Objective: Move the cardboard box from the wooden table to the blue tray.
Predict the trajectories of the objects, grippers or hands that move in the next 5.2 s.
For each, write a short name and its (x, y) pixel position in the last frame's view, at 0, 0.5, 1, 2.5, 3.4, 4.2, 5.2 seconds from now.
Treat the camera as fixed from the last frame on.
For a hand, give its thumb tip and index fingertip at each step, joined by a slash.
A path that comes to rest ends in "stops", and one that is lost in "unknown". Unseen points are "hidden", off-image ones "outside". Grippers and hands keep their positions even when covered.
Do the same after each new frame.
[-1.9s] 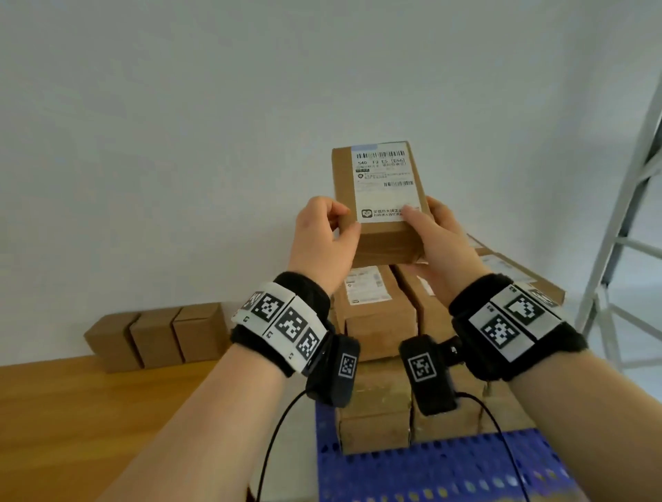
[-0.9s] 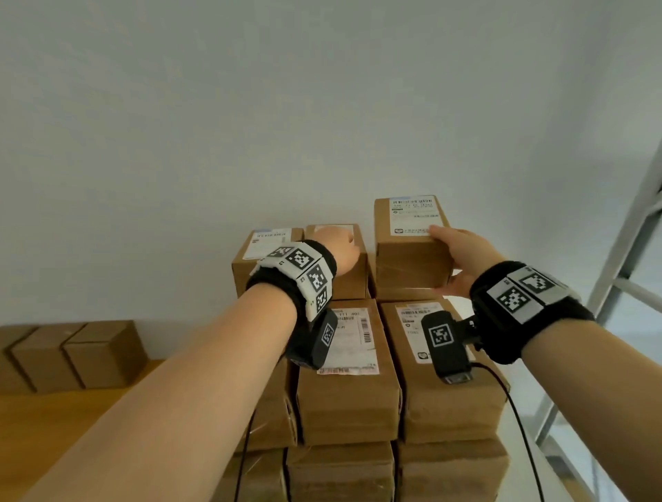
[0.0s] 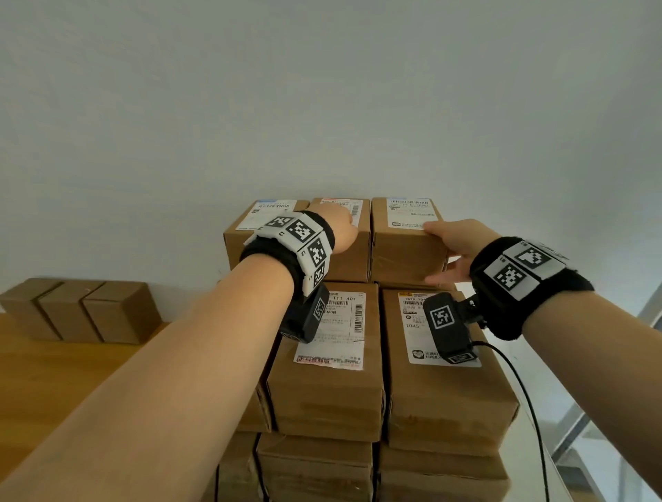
cardboard box with white label: (122, 312) (122, 312) (122, 312) (122, 312) (122, 312) (123, 303) (104, 342)
left hand: (352, 224)/(342, 228) (348, 228)/(349, 222) (352, 227)/(347, 222) outside outside (67, 291)/(83, 280) (46, 331)/(53, 331)
right hand: (421, 230)/(432, 238) (407, 222)/(423, 216) (403, 223)/(416, 220) outside outside (85, 306)/(111, 291) (79, 337)/(105, 340)

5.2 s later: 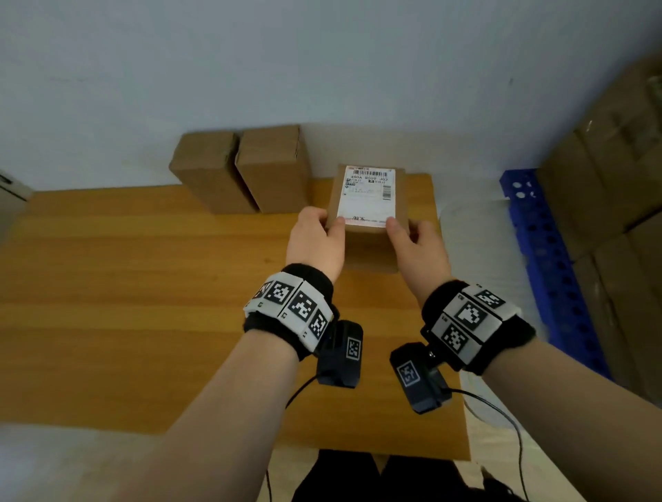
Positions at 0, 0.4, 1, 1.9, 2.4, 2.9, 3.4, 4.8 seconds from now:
cardboard box with white label: (368, 215) (408, 171) outside outside outside outside outside hidden
left hand: (337, 212)/(326, 210) (394, 214)/(369, 174) unknown
right hand: (392, 216)/(401, 215) (477, 208)/(482, 189) unknown

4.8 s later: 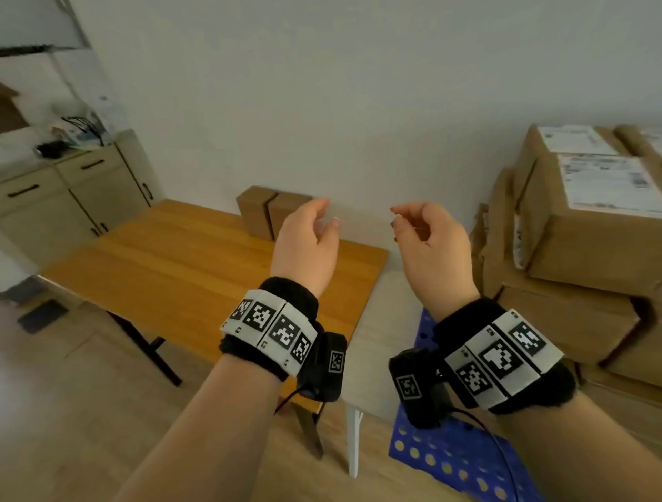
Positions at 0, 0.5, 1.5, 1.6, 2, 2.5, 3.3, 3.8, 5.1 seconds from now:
cardboard box with white label: (287, 210) (287, 210) (287, 209) (287, 211) (279, 227) (259, 199) (373, 114) (533, 59) outside
left hand: (335, 216)/(328, 191) (193, 200)/(201, 186) (261, 196)/(266, 194) (268, 200)/(271, 197) (264, 214)/(261, 210) (233, 184)/(239, 171) (325, 130)/(312, 116) (468, 83)/(482, 43) outside
right hand: (400, 213)/(391, 205) (242, 199)/(243, 195) (277, 209)/(290, 202) (276, 213)/(286, 206) (274, 220)/(297, 216) (252, 187)/(276, 190) (391, 126)/(426, 117) (594, 72)/(620, 48) outside

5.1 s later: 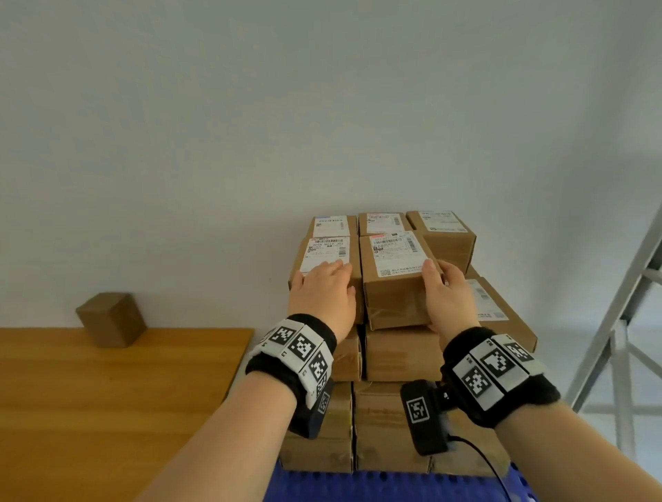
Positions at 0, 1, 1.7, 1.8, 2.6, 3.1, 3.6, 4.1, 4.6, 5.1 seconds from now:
left hand: (353, 279)/(351, 256) (351, 279)/(351, 265) (348, 278)/(349, 262) (350, 278)/(349, 262) (281, 268)/(294, 256) (33, 321)/(65, 305) outside (21, 295)/(34, 288) (73, 300)/(81, 294) (84, 308)/(88, 303)
right hand: (428, 258)/(431, 256) (420, 257)/(437, 248) (418, 258)/(432, 248) (419, 258)/(432, 248) (324, 266)/(318, 270) (105, 308)/(102, 321) (11, 308)/(7, 318) (76, 287)/(72, 292) (94, 303)/(116, 295) (94, 311)/(116, 301)

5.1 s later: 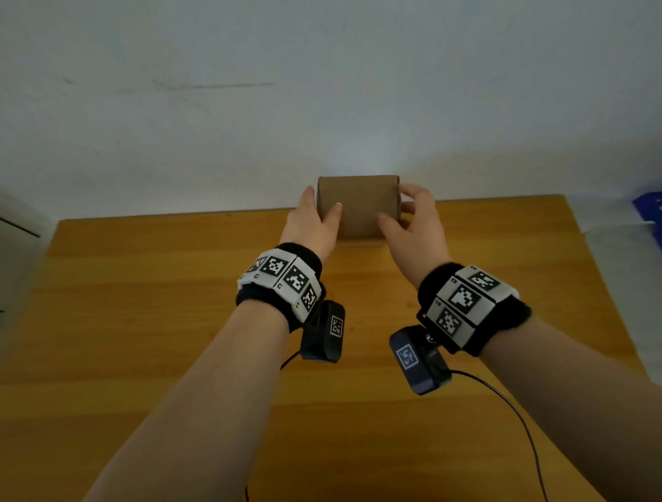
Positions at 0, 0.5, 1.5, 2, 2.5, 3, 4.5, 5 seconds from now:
cardboard box with white label: (359, 206) (526, 230) hidden hidden hidden hidden hidden hidden
left hand: (338, 202)/(314, 184) (537, 239)/(503, 191) unknown
right hand: (380, 212)/(399, 182) (604, 213)/(591, 193) unknown

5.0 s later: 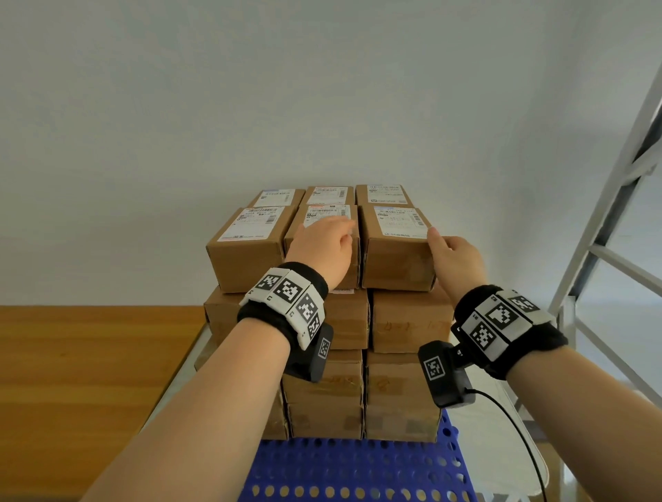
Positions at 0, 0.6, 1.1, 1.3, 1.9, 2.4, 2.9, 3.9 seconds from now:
left hand: (346, 229)/(354, 217) (275, 229)/(247, 226) (272, 234)/(244, 219) (252, 261)/(198, 238) (244, 309)/(200, 297) (245, 345)/(193, 328) (233, 357)/(188, 356) (246, 412)/(220, 410)
right hand: (433, 227)/(430, 240) (395, 227)/(418, 220) (400, 230)/(424, 217) (422, 237)/(453, 230) (430, 296)/(449, 290) (416, 346)/(461, 339) (416, 356)/(437, 361) (397, 406)/(434, 412)

